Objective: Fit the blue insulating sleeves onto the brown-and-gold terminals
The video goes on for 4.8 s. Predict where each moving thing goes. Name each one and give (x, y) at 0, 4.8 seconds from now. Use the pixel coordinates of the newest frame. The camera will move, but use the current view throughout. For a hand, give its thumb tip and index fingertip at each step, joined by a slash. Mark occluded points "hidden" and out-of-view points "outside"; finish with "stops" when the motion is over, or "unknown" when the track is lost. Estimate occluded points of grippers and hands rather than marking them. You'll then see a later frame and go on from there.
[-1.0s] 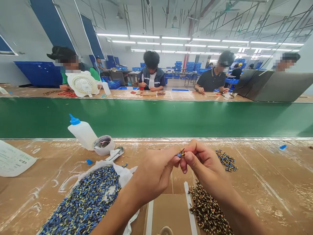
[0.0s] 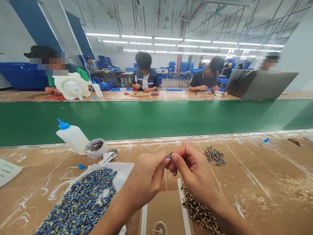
left hand: (171, 160)/(171, 173) (162, 178)/(164, 174)
right hand: (171, 156)/(172, 166) outside/(216, 217)

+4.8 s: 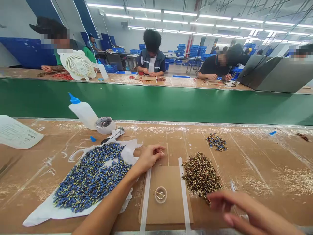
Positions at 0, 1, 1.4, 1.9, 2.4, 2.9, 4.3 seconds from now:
blue sleeve: hidden (165, 155) (168, 158) (169, 162) hidden hidden (169, 163)
wooden toothpick: (159, 193) (159, 193) (159, 193) (159, 193) (161, 194) (163, 196) (173, 160)
left hand: (164, 154)/(166, 151) (165, 152)/(165, 156) (170, 158)/(171, 160) (169, 163)/(170, 164) (170, 160)/(170, 159) (170, 162)/(170, 161) (171, 166)/(171, 165)
right hand: (219, 204)/(210, 187) (176, 160)/(175, 162) (172, 161)/(171, 162) (172, 161)/(170, 163) (157, 193)/(156, 191) (163, 190)/(163, 194) (176, 159)/(175, 157)

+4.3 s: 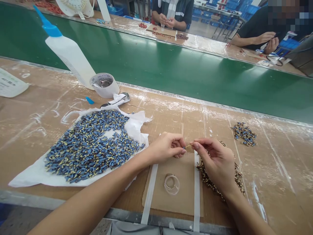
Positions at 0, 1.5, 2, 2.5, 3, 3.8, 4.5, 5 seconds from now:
blue sleeve: (184, 148) (184, 148) (185, 148) (185, 147) (187, 149) (188, 142) (188, 147) (188, 151)
brown-and-gold terminal: hidden (198, 152) (197, 152) (203, 145) (198, 148) (192, 143) (192, 145) (192, 148)
wooden toothpick: (189, 146) (170, 180) stops
left hand: (186, 152)/(186, 151) (186, 151)/(184, 149) (187, 149)/(184, 148) (187, 149)/(185, 149) (189, 150)/(188, 150) (186, 145)/(186, 147) (186, 147)/(186, 150) (183, 149)/(183, 154)
right hand: (195, 146)/(195, 144) (201, 152)/(198, 154) (202, 152)/(200, 153) (206, 147)/(203, 144) (201, 150)/(195, 145) (194, 146)/(192, 144) (194, 150)/(194, 153) (193, 152)/(196, 156)

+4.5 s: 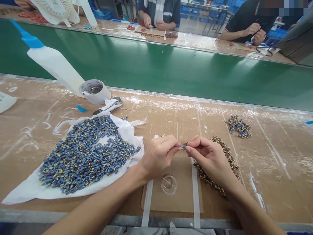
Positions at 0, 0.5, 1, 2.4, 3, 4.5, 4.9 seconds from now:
blue sleeve: (182, 147) (182, 150) (181, 152) (181, 149) (220, 125) hidden hidden
brown-and-gold terminal: (186, 144) (186, 148) (183, 149) (184, 146) (224, 123) hidden hidden
left hand: (180, 147)/(181, 150) (178, 149)/(178, 154) (176, 151)/(176, 156) (176, 148)/(179, 154) (131, 118)/(130, 120) (107, 129)/(104, 130) (128, 127)/(129, 126)
right hand: (187, 149)/(188, 152) (187, 152)/(190, 155) (185, 154)/(188, 159) (185, 149)/(185, 154) (225, 127)/(224, 128) (237, 124)/(236, 124) (232, 125)/(231, 124)

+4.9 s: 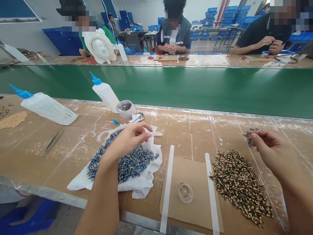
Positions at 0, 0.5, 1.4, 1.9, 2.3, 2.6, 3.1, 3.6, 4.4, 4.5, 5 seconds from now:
wooden toothpick: (183, 189) (183, 189) (189, 186) (201, 153) (199, 154) (199, 155) (198, 156) (198, 156) (183, 187) stops
left hand: (153, 135)/(153, 134) (186, 151)/(188, 149) (193, 158)/(193, 156) (193, 160)/(194, 159) (193, 160)/(193, 160) (194, 160)/(194, 161) (194, 160)/(193, 161) (194, 161)/(193, 162) (193, 160)/(193, 161) stops
right hand: (250, 136)/(249, 136) (196, 172)/(192, 173) (191, 177)/(192, 181) (210, 153)/(209, 152) (205, 154)/(205, 152) (204, 155)/(203, 154) (203, 156)/(202, 156) (204, 157)/(203, 156) (222, 152)/(219, 154) (220, 153)/(218, 155) (215, 152)/(212, 154)

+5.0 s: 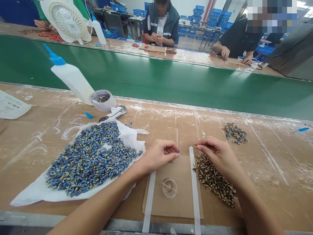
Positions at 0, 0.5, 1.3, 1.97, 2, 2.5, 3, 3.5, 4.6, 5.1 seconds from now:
blue sleeve: (179, 154) (180, 150) (180, 151) (182, 154) (182, 154) (180, 151) (180, 151) (181, 154) (180, 158) (208, 136)
brown-and-gold terminal: (196, 146) (185, 148) (183, 149) (185, 152) (185, 152) (183, 150) (184, 149) (185, 152) (182, 156) (212, 134)
left hand: (180, 156)/(180, 156) (181, 152)/(183, 151) (178, 149)/(179, 152) (177, 154)/(179, 158) (176, 155)/(178, 158) (179, 153)/(181, 152) (176, 151)/(175, 156) (176, 156)/(175, 164) (171, 163)/(174, 166) (145, 142)/(147, 143)
right hand: (198, 147)/(196, 149) (187, 148)/(184, 147) (184, 153)/(184, 154) (185, 157)/(188, 161) (185, 157)/(188, 162) (185, 154)/(186, 156) (185, 153)/(185, 153) (186, 154)/(186, 158) (183, 157)/(187, 164) (212, 139)/(213, 140)

